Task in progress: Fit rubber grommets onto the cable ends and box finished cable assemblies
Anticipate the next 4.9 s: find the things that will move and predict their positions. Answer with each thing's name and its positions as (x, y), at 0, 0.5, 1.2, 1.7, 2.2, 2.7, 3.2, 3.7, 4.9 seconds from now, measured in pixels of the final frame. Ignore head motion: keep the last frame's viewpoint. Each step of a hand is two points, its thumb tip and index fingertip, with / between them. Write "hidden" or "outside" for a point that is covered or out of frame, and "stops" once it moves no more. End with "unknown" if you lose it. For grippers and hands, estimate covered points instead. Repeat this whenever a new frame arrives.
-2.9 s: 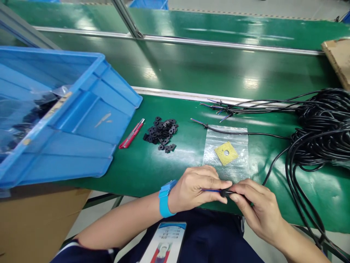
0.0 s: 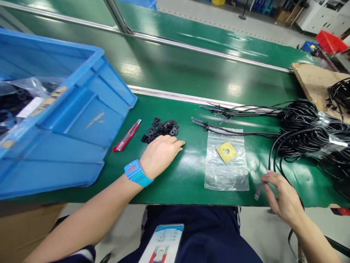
black rubber grommet: hidden hidden (187, 146) (203, 152) (218, 161) (228, 173) (235, 178) (239, 176) (239, 173)
black cable with stripped end: (264, 183) (236, 158) (233, 157) (245, 161) (241, 167) (236, 175) (243, 178) (245, 177) (245, 172)
left hand: (182, 148)/(182, 148) (185, 146)/(186, 146) (191, 149)/(194, 141) (207, 153)/(203, 148) (225, 163)/(219, 158) (235, 178)/(230, 168) (245, 183)/(239, 174) (250, 180)/(244, 173) (246, 179)/(246, 169)
right hand: (263, 185)/(258, 178) (247, 166)/(240, 158) (245, 165)/(238, 158) (251, 167)/(251, 159) (248, 170)/(249, 162) (243, 177)/(241, 170) (249, 178)/(244, 178) (248, 179)/(245, 178) (244, 173)/(242, 178)

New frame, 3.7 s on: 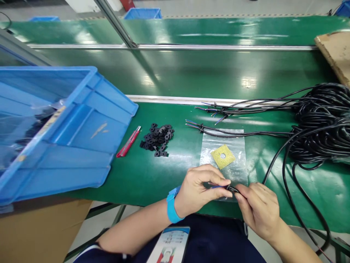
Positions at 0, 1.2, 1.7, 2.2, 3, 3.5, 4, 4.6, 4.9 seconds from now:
black rubber grommet: (229, 188) (231, 184) (203, 151) (205, 130) stops
black rubber grommet: hidden hidden hidden hidden (167, 155) (178, 163) (188, 162) (207, 166) (211, 173)
black cable with stripped end: (235, 191) (237, 184) (214, 153) (214, 130) stops
black cable with stripped end: hidden hidden hidden outside (233, 166) (229, 163) (225, 164) (233, 184) (236, 186)
left hand: (235, 198)/(230, 187) (234, 194)/(234, 182) (189, 156)/(191, 155) (178, 127)/(177, 112) (166, 157)/(169, 153) (178, 167)/(181, 160) (188, 167)/(187, 160) (208, 169)/(208, 162) (214, 181)/(213, 168)
right hand: (238, 194)/(235, 192) (234, 186)/(233, 191) (227, 181)/(224, 168) (336, 250)/(300, 220) (240, 174)/(235, 167) (245, 175)/(231, 161) (241, 177)/(227, 167) (247, 191)/(239, 184) (250, 191)/(241, 185)

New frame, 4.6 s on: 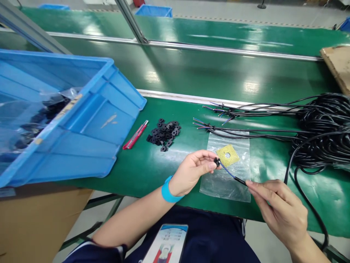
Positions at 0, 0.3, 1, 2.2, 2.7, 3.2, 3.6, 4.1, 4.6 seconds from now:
black rubber grommet: (217, 162) (220, 169) (233, 189) (229, 185) (230, 183) (229, 183) (230, 184) (228, 181) (228, 182)
black cable with stripped end: (241, 181) (243, 183) (241, 193) (234, 191) (235, 185) stops
left hand: (219, 165)/(217, 159) (224, 177)/(222, 165) (239, 198)/(240, 188) (235, 192)/(230, 182) (235, 190)/(233, 175) (237, 192)/(237, 174) (240, 194)/(240, 178) (234, 191)/(232, 176) (232, 193)/(231, 179)
right hand: (254, 189)/(248, 181) (257, 189)/(251, 182) (248, 195)/(242, 192) (241, 195)/(238, 188) (237, 186)/(234, 181) (240, 186)/(235, 181) (238, 186)/(235, 191) (234, 183)/(231, 178) (233, 183)/(229, 180)

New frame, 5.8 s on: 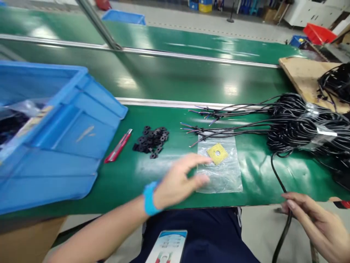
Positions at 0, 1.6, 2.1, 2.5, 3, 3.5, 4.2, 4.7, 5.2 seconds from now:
black rubber grommet: hidden hidden hidden (159, 141) (146, 148) (140, 136) (168, 148) (191, 158) (203, 164)
black cable with stripped end: (289, 216) hidden (221, 156) (222, 157) (218, 157) (221, 159) (233, 166) (231, 175) (224, 184)
left hand: (208, 175)/(210, 162) (198, 147)/(189, 158) (198, 143)/(195, 133) (158, 143)/(158, 139) (146, 149)/(143, 146) (146, 137)/(144, 133) (180, 151)/(180, 150) (189, 161)/(192, 151) (200, 165)/(204, 159)

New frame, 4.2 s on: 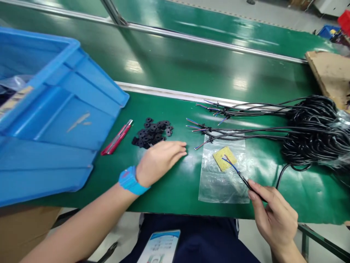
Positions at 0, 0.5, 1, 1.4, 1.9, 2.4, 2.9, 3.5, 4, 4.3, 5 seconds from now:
black rubber grommet: (171, 150) (196, 164) (210, 174) (218, 195) (224, 198) (229, 198) (227, 197) (218, 191) (211, 176) (206, 150) (205, 159)
black cable with stripped end: (220, 137) (220, 137) (220, 137) (220, 137) (220, 137) (220, 137) (220, 137) (220, 137) (220, 137) (221, 137) (222, 144)
black cable with stripped end: (245, 181) (241, 190) (232, 200) (232, 200) (231, 201) (234, 197) (233, 197) (224, 191) (218, 177) (217, 151) (215, 161)
left hand: (183, 153)/(183, 152) (194, 170)/(197, 156) (207, 179)/(210, 168) (220, 204)/(218, 185) (231, 215)/(227, 196) (235, 211)/(234, 196) (231, 211)/(234, 186) (219, 202)/(220, 188) (212, 185)/(212, 173) (205, 154)/(207, 147) (200, 156)/(205, 148)
right hand: (252, 193)/(250, 183) (248, 200)/(248, 196) (245, 208)/(242, 206) (247, 208)/(240, 202) (240, 205)/(233, 201) (233, 200)/(230, 206) (234, 198)/(229, 196) (222, 194)/(218, 188) (215, 178)/(211, 172) (223, 144)/(219, 138) (215, 139)/(212, 137)

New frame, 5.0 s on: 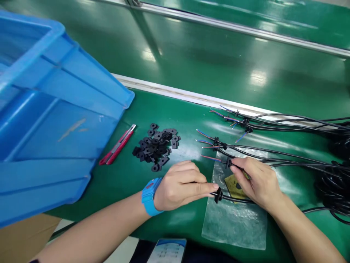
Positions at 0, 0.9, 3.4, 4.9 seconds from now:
black rubber grommet: (218, 195) (229, 176) hidden hidden
black cable with stripped end: (231, 199) (239, 186) hidden hidden
coiled bundle of black cables: (336, 183) (336, 183) outside hidden
left hand: (212, 193)/(221, 187) (241, 169)/(246, 140) unknown
right hand: (233, 168)/(230, 165) (319, 258)/(322, 249) outside unknown

